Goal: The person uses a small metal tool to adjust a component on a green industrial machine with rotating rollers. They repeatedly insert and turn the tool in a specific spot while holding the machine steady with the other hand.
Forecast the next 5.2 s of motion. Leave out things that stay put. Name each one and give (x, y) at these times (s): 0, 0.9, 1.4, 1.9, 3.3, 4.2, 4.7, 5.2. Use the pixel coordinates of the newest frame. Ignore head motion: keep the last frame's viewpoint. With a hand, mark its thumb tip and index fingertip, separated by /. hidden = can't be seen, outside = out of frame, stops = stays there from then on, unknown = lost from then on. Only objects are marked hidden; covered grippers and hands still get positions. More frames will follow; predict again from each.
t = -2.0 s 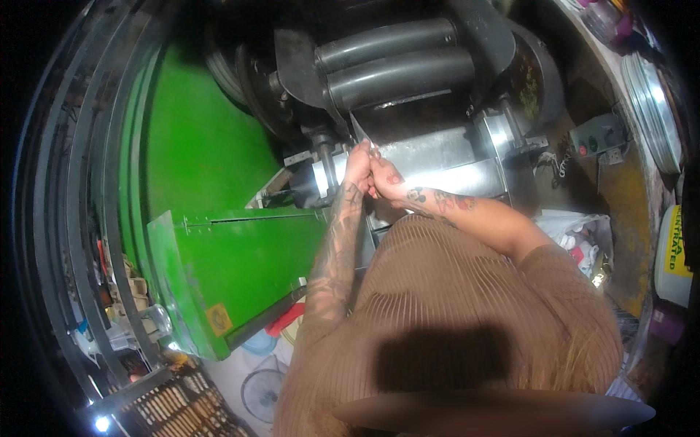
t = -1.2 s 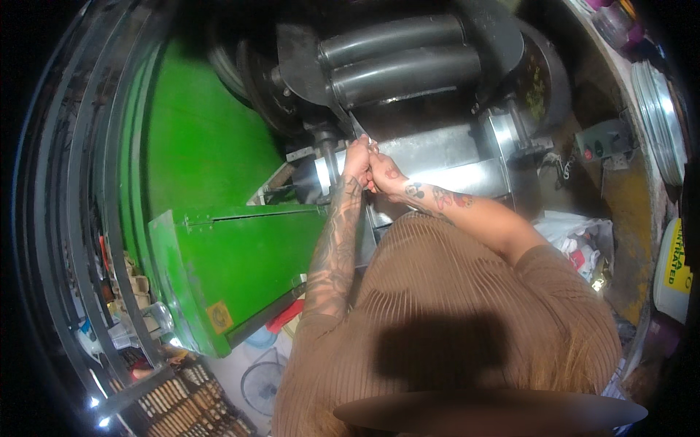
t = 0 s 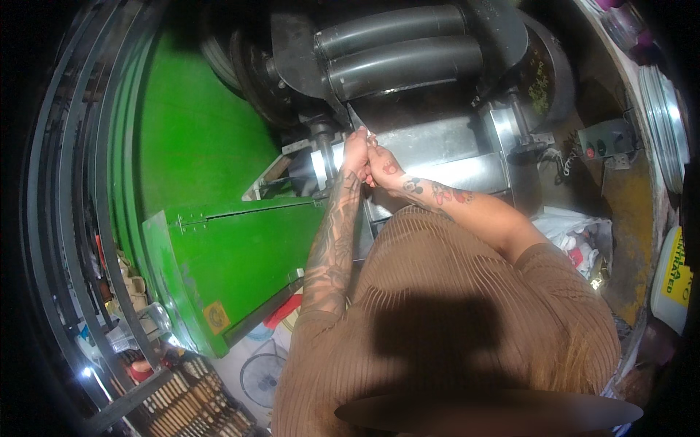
pointed metal knife: (362, 127) (359, 126) (359, 126) (361, 127) (369, 109) (370, 121) stops
left hand: (362, 127)/(372, 136) (361, 128)/(370, 137) (361, 129)/(371, 137) (360, 126)/(372, 136) (369, 110)/(380, 120) (372, 121)/(383, 131) (374, 121)/(384, 131) (367, 122)/(377, 132)
right hand: (370, 140)/(362, 161) (369, 141)/(360, 162) (370, 142)/(360, 163) (371, 142)/(362, 160) (379, 129)/(370, 146) (382, 136)/(373, 158) (383, 139)/(373, 158) (376, 139)/(368, 161)

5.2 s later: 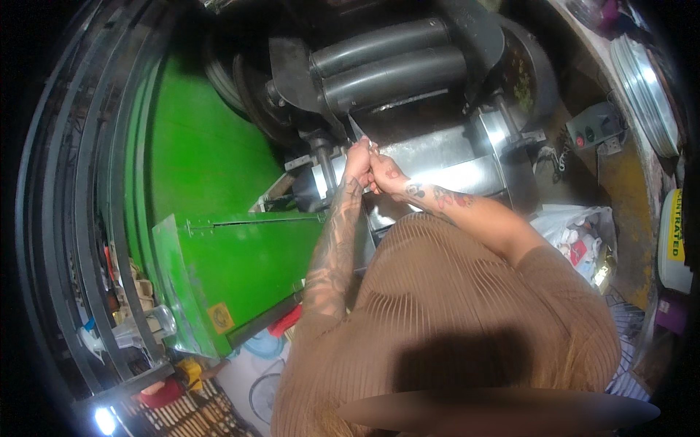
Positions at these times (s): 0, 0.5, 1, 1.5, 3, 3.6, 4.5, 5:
pointed metal knife: (362, 135) (361, 127) (355, 130) (366, 135) (365, 132) (467, 117) (475, 101) (471, 99)
left hand: (363, 135)/(373, 144) (360, 128)/(372, 139) (356, 131)/(367, 138) (367, 135)/(376, 143) (367, 134)/(378, 143) (466, 119)/(467, 127) (475, 105)/(480, 107) (470, 104)/(476, 107)
right hand: (372, 150)/(366, 171) (372, 143)/(365, 165) (368, 146)/(362, 165) (374, 150)/(368, 167) (377, 150)/(371, 171) (462, 143)/(461, 142) (480, 122)/(486, 120) (475, 123)/(483, 118)

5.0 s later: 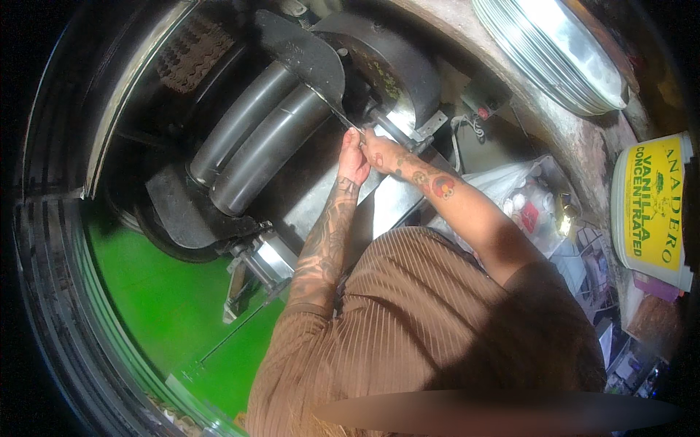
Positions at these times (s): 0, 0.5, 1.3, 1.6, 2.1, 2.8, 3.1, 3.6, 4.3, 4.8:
pointed metal knife: (349, 123) (349, 125) (351, 131) (363, 149) (358, 136) (354, 117) (355, 119) (350, 116) (355, 108) (362, 102)
left hand: (351, 129)/(359, 128) (351, 131)/(358, 131) (355, 137)/(362, 138) (367, 153)/(375, 155) (363, 143)/(370, 145) (359, 115)/(371, 116) (364, 116)/(376, 117) (358, 109)/(372, 108) (362, 115)/(378, 115) (364, 93)/(379, 91)
right hand: (364, 148)/(371, 135) (361, 149)/(368, 140) (369, 161)/(371, 150) (387, 175)/(387, 158) (380, 166)/(374, 140) (377, 132)/(373, 123) (381, 139)/(381, 135) (375, 124)/(376, 124) (374, 115)/(367, 107) (385, 105)/(383, 96)

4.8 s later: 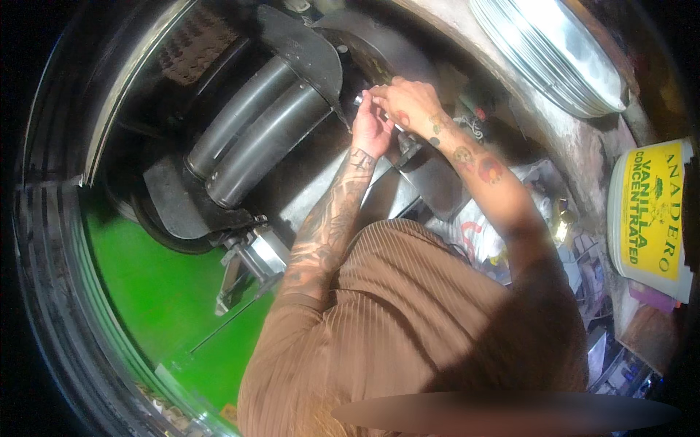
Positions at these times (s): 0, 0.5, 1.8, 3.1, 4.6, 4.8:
pointed metal knife: (360, 99) (361, 68) hidden hidden (363, 88) (361, 80)
left hand: (362, 91)/(378, 89) (362, 61)/(365, 60) (367, 53)/(373, 55) (358, 73)/(367, 66) (378, 76)/(376, 74) (371, 67)/(372, 66)
right hand: (383, 103)/(380, 94) (363, 32)/(356, 14) (365, 38)/(352, 13) (358, 48)/(350, 25) (387, 70)/(389, 48) (375, 51)/(370, 26)

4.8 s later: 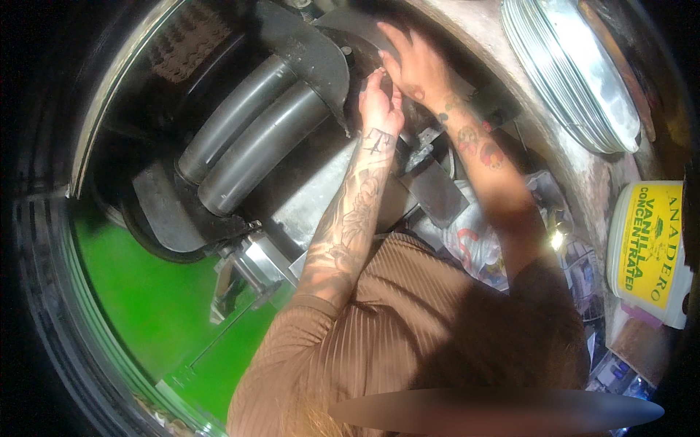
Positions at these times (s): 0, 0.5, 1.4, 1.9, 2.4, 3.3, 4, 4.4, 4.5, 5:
pointed metal knife: (364, 84) hidden hidden hidden hidden (358, 123) (356, 126) (348, 121) (354, 127) (356, 130)
left hand: (375, 71)/(377, 70) (348, 61)/(352, 56) (363, 64)/(371, 60) (362, 60)/(372, 53) (352, 80)/(355, 73) (359, 121)/(371, 125) (350, 136)/(371, 135) (345, 129)/(366, 128) (351, 133)/(372, 132) (353, 144)/(366, 141)
right hand: (383, 56)/(380, 29) (352, 39)/(338, 24) (368, 47)/(355, 35) (365, 44)/(353, 27) (354, 58)/(340, 50) (375, 133)/(369, 132) (365, 133)/(363, 136) (356, 124)/(345, 121) (362, 133)/(352, 132) (370, 155)/(368, 131)

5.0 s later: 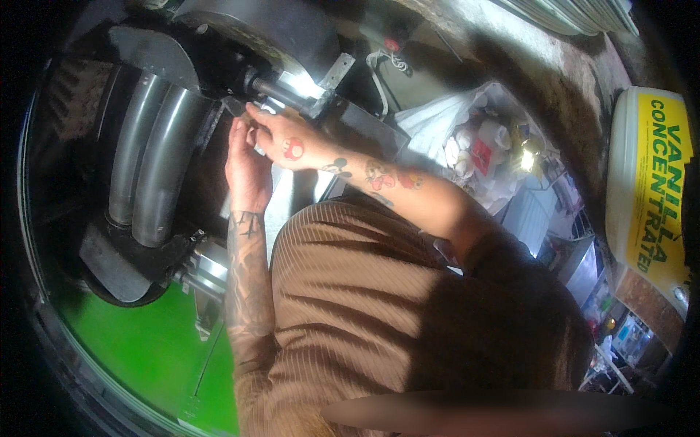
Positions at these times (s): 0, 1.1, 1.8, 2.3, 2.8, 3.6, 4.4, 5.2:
left hand: (238, 125)/(255, 114) (249, 106)/(259, 100) (249, 103)/(263, 98) (252, 104)/(262, 100) (251, 106)/(260, 101) (251, 105)/(262, 100) (247, 106)/(259, 102) (249, 107)/(260, 106)
right hand: (258, 130)/(252, 102) (274, 130)/(259, 100) (276, 131)/(259, 98) (278, 133)/(259, 98) (283, 140)/(259, 102) (280, 135)/(258, 100) (283, 138)/(260, 100) (283, 141)/(263, 102)

